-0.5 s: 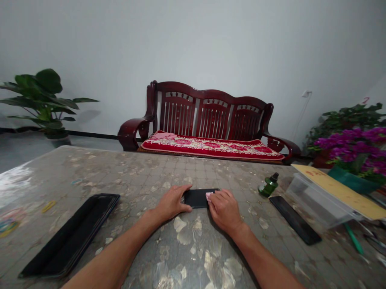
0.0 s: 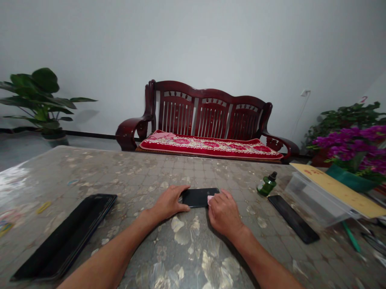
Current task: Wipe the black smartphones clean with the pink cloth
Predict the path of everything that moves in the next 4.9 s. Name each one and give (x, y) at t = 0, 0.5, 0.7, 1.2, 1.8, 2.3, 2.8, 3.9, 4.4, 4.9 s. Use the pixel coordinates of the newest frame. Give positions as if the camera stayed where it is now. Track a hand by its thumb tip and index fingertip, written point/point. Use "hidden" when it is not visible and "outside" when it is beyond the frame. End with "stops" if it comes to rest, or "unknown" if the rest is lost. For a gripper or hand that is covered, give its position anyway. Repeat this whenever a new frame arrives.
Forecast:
small pink cloth: (210, 199) (213, 198) (199, 202) (217, 187) (217, 184) (217, 181) (213, 185) (204, 190) (207, 189) (208, 184)
left hand: (187, 208)/(189, 187) (187, 208)/(190, 188) (188, 208)/(192, 191) (190, 203)/(194, 196) (192, 198)/(192, 196) (191, 197)/(192, 194) (190, 197)/(190, 196) (188, 204)/(198, 191) (191, 207)/(201, 193) (198, 206)/(202, 200)
right hand: (210, 205)/(207, 205) (211, 204)/(208, 203) (203, 206)/(198, 204) (219, 186)/(215, 186) (220, 183)/(215, 183) (220, 184)/(215, 180) (217, 190)/(212, 185) (213, 198)/(205, 187) (216, 197)/(208, 189) (217, 193)/(210, 184)

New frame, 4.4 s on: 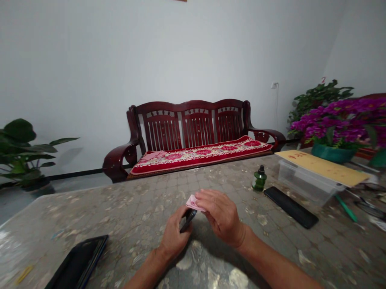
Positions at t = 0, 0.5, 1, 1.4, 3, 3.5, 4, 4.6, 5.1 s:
dark blue-backed smartphone: (189, 216) (189, 215) (185, 216) (188, 215) hidden (177, 215) (177, 215) (177, 214) (181, 217)
small pink cloth: (194, 203) (194, 198) (190, 208) (196, 202) (183, 212) (184, 212) (182, 214) (192, 206) (202, 191)
left hand: (188, 226)/(195, 208) (194, 222)/(198, 214) (176, 201)/(195, 205) (185, 202)/(188, 198) unknown
right hand: (205, 209)/(194, 203) (205, 205)/(195, 198) (194, 207)/(188, 208) (200, 199)/(195, 199) (192, 221)/(181, 215) (193, 223)/(182, 217) (192, 224)/(181, 219) (199, 212)/(189, 209) (206, 195)/(202, 191)

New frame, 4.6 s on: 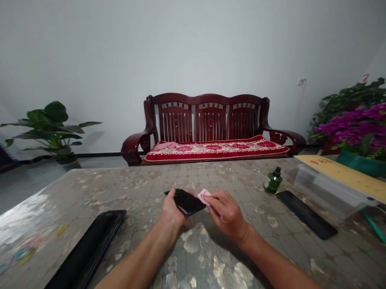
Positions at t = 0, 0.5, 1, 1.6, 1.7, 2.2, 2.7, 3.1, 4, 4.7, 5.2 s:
dark blue-backed smartphone: (187, 201) (191, 205) (201, 206) (202, 208) (203, 209) (195, 215) (205, 222) (205, 226) stops
small pink cloth: (204, 196) (214, 184) (206, 190) (207, 192) (207, 193) (215, 191) (209, 195) (202, 205) (201, 200) (201, 205) (201, 204)
left hand: (177, 189)/(185, 188) (202, 198)/(192, 182) (205, 216)/(200, 193) (205, 214)/(201, 198) (205, 214)/(201, 199) (183, 239)/(192, 211) (200, 251)/(204, 224) (204, 251)/(204, 221) (208, 253)/(204, 221) stops
right hand: (210, 203)/(201, 199) (218, 188)/(214, 184) (210, 190)/(206, 189) (209, 192)/(205, 191) (210, 193)/(205, 191) (217, 189)/(214, 189) (214, 197)/(209, 194) (205, 209)/(198, 208) (203, 202)/(199, 205) (205, 207)/(198, 207) (204, 207)/(199, 207)

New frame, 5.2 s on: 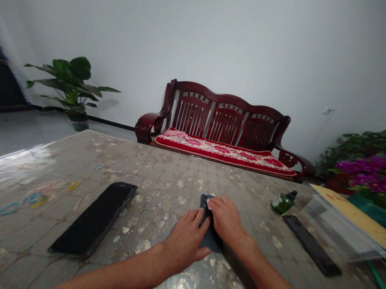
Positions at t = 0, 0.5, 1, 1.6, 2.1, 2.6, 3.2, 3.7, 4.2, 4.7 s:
dark blue-backed smartphone: (210, 226) (211, 223) (212, 222) (211, 225) (212, 220) (212, 216) (208, 212) (208, 212) (206, 199) (205, 200)
small pink cloth: (210, 203) (212, 201) (213, 198) (203, 196) (210, 200) (212, 204) (213, 206) (218, 203) (222, 199) (212, 204)
left hand: (210, 254)/(210, 220) (209, 255)/(210, 226) (207, 254)/(210, 226) (208, 252)/(210, 227) (208, 247)/(210, 223) (207, 234)/(212, 215) (195, 197)/(215, 193) (195, 206)/(212, 195) (191, 207)/(196, 190) (194, 209)/(195, 196)
right hand: (213, 207)/(207, 205) (217, 205)/(210, 200) (218, 203)/(210, 201) (207, 200)/(201, 200) (215, 204)/(207, 203) (216, 207)/(209, 208) (219, 212)/(212, 211) (225, 208)/(217, 206) (226, 204)/(219, 201) (214, 210)/(209, 206)

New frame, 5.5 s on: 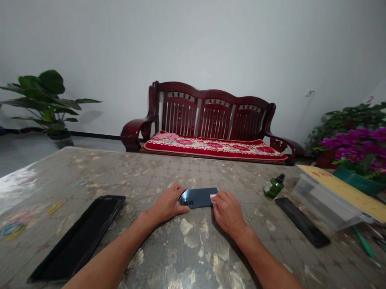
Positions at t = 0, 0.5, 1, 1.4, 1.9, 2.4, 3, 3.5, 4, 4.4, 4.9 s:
small pink cloth: (213, 198) (215, 198) (215, 189) (213, 191) (207, 192) (208, 192) (211, 191) (206, 191) (195, 194) (194, 196) (199, 197)
right hand: (215, 202)/(210, 202) (218, 203)/(212, 203) (217, 192)/(212, 191) (215, 194)/(209, 193) (210, 195)/(204, 195) (209, 196)/(204, 194) (213, 194)/(208, 192) (210, 195)/(203, 192) (199, 200)/(192, 196) (198, 202)/(192, 200) (203, 203)/(196, 200)

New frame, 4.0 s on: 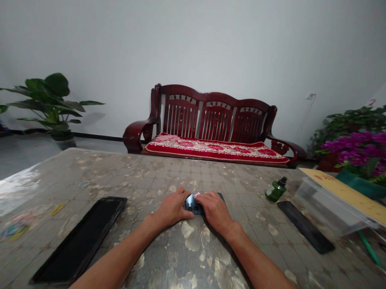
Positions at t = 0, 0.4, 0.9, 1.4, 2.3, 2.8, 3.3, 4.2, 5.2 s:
small pink cloth: (197, 197) (195, 198) (200, 200) (206, 199) (209, 199) (208, 201) (204, 205) (216, 197) (217, 204)
right hand: (200, 202)/(193, 199) (199, 205)/(193, 202) (204, 206)/(198, 203) (209, 207)/(202, 202) (213, 204)/(206, 202) (211, 207)/(205, 205) (209, 211)/(203, 209) (222, 199)/(216, 191) (220, 204)/(213, 205)

